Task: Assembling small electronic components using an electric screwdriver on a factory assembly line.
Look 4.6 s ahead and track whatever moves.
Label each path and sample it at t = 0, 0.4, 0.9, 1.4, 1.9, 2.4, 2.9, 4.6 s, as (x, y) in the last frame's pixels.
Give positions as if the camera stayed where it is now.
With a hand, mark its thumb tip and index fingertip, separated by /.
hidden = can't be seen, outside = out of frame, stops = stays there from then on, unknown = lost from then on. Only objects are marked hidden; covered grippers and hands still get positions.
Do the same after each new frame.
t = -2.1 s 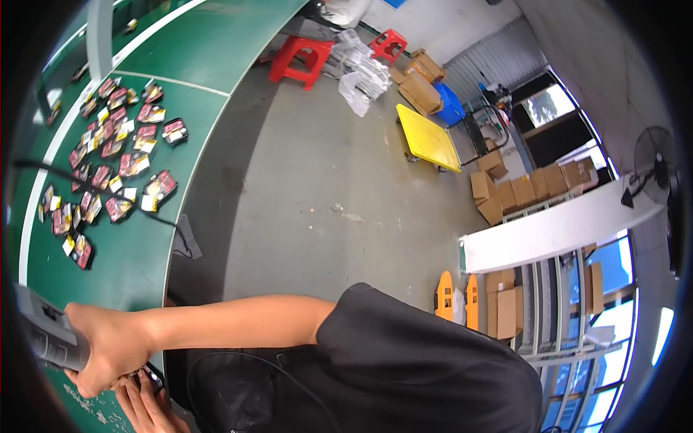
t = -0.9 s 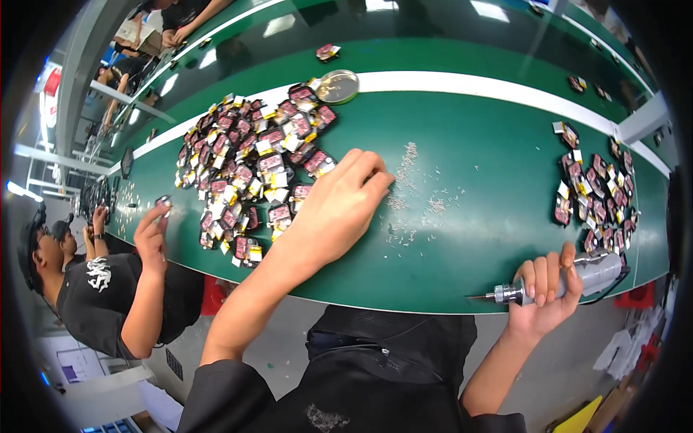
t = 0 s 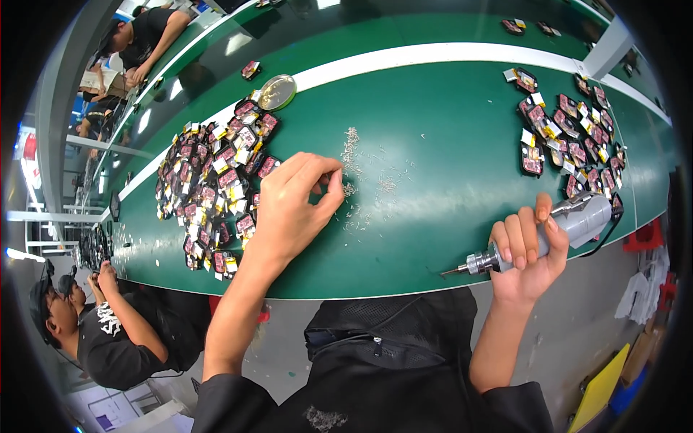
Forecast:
gray electric screwdriver: (543, 238) (543, 240) (526, 276) (525, 277) (523, 265) (537, 244) (535, 239) (553, 291)
black module with red circuit board: (251, 70) (251, 70) (251, 70) (251, 70) (251, 70) (251, 70) (219, 95) (454, 263)
tiny silver screw: (343, 166) (392, 245) (405, 288) (414, 280) (424, 275) (435, 257) (426, 268) hidden
left hand: (335, 178)/(336, 172) (381, 248)/(384, 239) (396, 281)/(406, 286) (404, 275)/(405, 281) (417, 272)/(415, 278) (242, 136)/(249, 155) (225, 97)/(219, 94) (419, 275)/(447, 255)

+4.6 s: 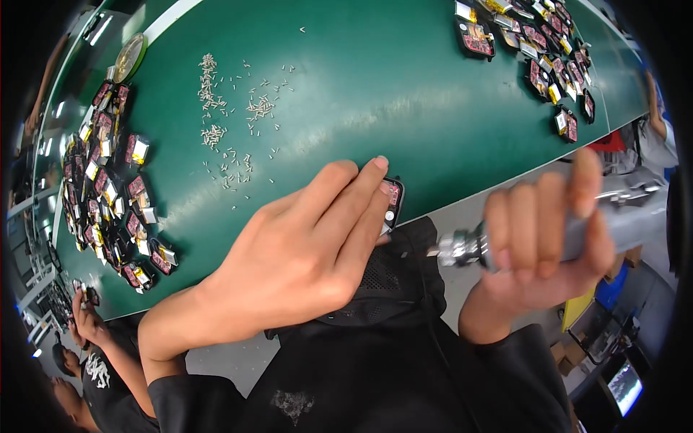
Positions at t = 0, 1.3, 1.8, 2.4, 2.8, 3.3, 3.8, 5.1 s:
gray electric screwdriver: (563, 231) (505, 189) (532, 173) (517, 159) (522, 163) (542, 224) (525, 223) (506, 153)
black module with red circuit board: (389, 204) (390, 188) hidden hidden hidden hidden hidden hidden
tiny silver screw: hidden hidden hidden hidden hidden (321, 247) (321, 253) (337, 211)
left hand: (346, 221)/(378, 186) (351, 240)/(361, 203) (81, 217)/(60, 199) (199, 106)/(198, 86) (192, 117)/(190, 108) (303, 243)/(320, 245) (305, 245)/(326, 255) outside
right hand: (604, 223)/(588, 205) (513, 203)/(508, 205) (553, 161)/(541, 153) (525, 139)/(516, 135) (529, 143)/(515, 138) (629, 197)/(618, 170) (615, 197)/(604, 166) (503, 126)/(493, 126)

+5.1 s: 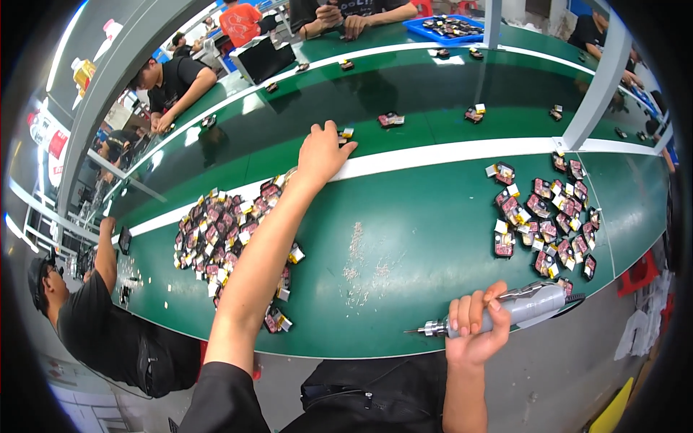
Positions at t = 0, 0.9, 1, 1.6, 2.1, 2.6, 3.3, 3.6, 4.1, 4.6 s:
gray electric screwdriver: (496, 313) (508, 348) (498, 351) (486, 352) (527, 322) (513, 316) (501, 312) (520, 326) (501, 315) (503, 316)
black module with red circuit board: (343, 136) (457, 315) (455, 321) (454, 327) (451, 333) (451, 333) (454, 329) (447, 329) hidden hidden
tiny silver screw: (405, 331) (416, 373) (413, 375) (438, 351) (459, 329) (453, 321) hidden hidden hidden hidden
left hand: (349, 146)/(332, 131) (431, 327)/(458, 309) (431, 330)/(457, 311) (432, 337)/(441, 322) (419, 344)/(445, 324) (419, 344)/(442, 323) (426, 339)/(444, 323) (421, 351)/(433, 328) (238, 267)/(237, 244) (347, 229)/(351, 217)
right hand: (496, 299)/(492, 299) (509, 337)/(501, 337) (499, 341)/(494, 340) (475, 346)/(469, 344) (557, 305)/(542, 303) (543, 300)/(530, 298) (514, 297)/(506, 302) (517, 325)/(520, 309) (506, 303)/(504, 300) (507, 309)/(499, 307)

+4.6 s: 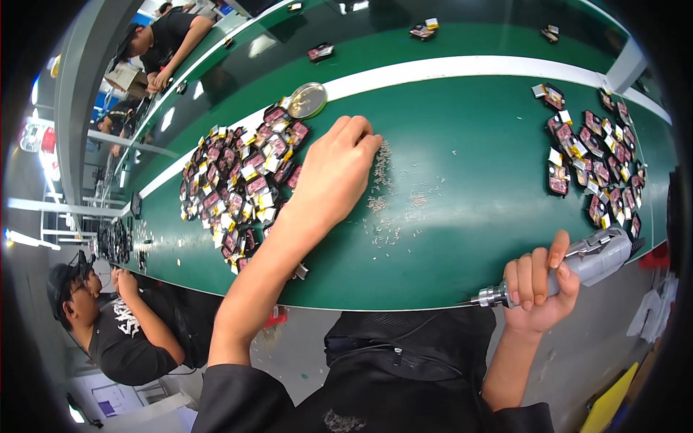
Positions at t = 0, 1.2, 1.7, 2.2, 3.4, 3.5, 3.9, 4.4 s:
gray electric screwdriver: (561, 273) (545, 315) (540, 315) (546, 300) (559, 280) (558, 281) (546, 310) (538, 314)
black module with red circuit board: (321, 52) (321, 52) (321, 52) (321, 52) (392, 111) (471, 206) (505, 265) (509, 267)
tiny silver screw: hidden (429, 306) (431, 310) (451, 300) (455, 306) (458, 308) (446, 340) (441, 340)
left hand: (372, 151)/(377, 137) (426, 298)/(434, 298) (428, 306)/(436, 316) (444, 296)/(445, 295) (382, 130)/(395, 97) (437, 224)/(471, 191) (467, 287)/(497, 254) (464, 281)/(482, 263)
right hand: (565, 265)/(557, 261) (593, 309)/(589, 292) (593, 314)/(592, 296) (589, 293)/(585, 276) (565, 266)/(555, 266) (568, 269)/(559, 266) (547, 309)/(539, 305) (531, 313)/(524, 310)

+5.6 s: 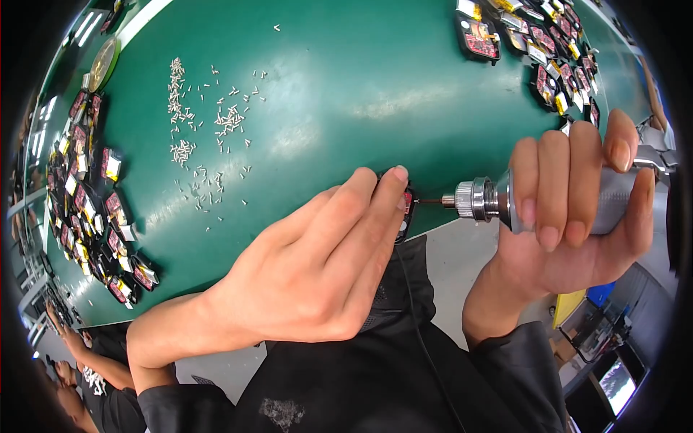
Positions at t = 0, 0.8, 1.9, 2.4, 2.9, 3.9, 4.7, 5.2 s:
gray electric screwdriver: (570, 200) (558, 221) (527, 184) (531, 187) (529, 187) (474, 305) (492, 270) (507, 200)
black module with red circuit board: (403, 211) (387, 218) hidden hidden hidden hidden hidden hidden
black module with red circuit board: outside outside outside outside outside outside outside (65, 104)
tiny silver screw: hidden hidden hidden hidden (156, 111) (269, 303) (276, 295) (328, 245)
left hand: (349, 240)/(381, 194) (349, 232)/(380, 192) (176, 100)/(173, 82) (153, 93)/(144, 95) (152, 124)/(147, 119) (253, 306)/(279, 296) (284, 276)/(287, 268) (61, 106)/(52, 120)
right hand: (652, 185)/(626, 161) (603, 186)/(570, 188) (540, 161)/(526, 159) (539, 163)/(526, 164) (542, 156)/(529, 157) (612, 288)/(611, 260) (597, 251)/(584, 217) (520, 166)/(509, 166)

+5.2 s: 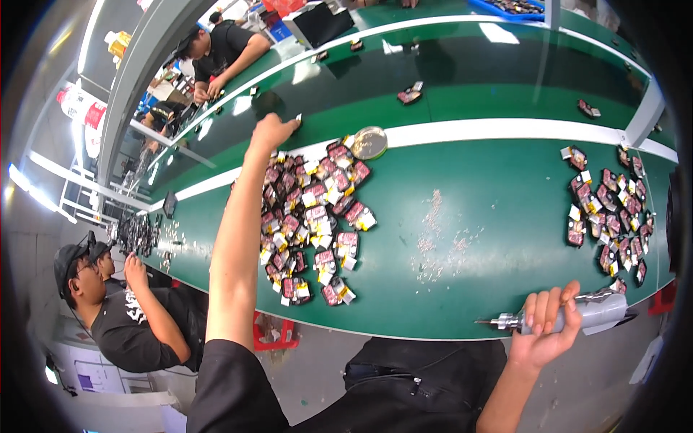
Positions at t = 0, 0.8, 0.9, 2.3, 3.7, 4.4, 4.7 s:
gray electric screwdriver: (565, 315) (566, 309) (567, 311) (537, 342) (570, 306) (573, 327) (574, 328)
black module with red circuit board: (295, 122) (386, 128) (416, 146) (512, 313) stops
tiny silver screw: (476, 322) (480, 324) (481, 325) hidden (513, 302) hidden hidden
left hand: (298, 123)/(279, 123) (379, 140)/(388, 117) (408, 156)/(423, 130) (478, 323)/(503, 307) stops
right hand: (574, 298)/(569, 298) (568, 295)/(561, 296) (570, 297)/(562, 297) (523, 339)/(517, 333) (599, 303)/(591, 296) (604, 323)/(599, 312) (606, 326)/(601, 314)

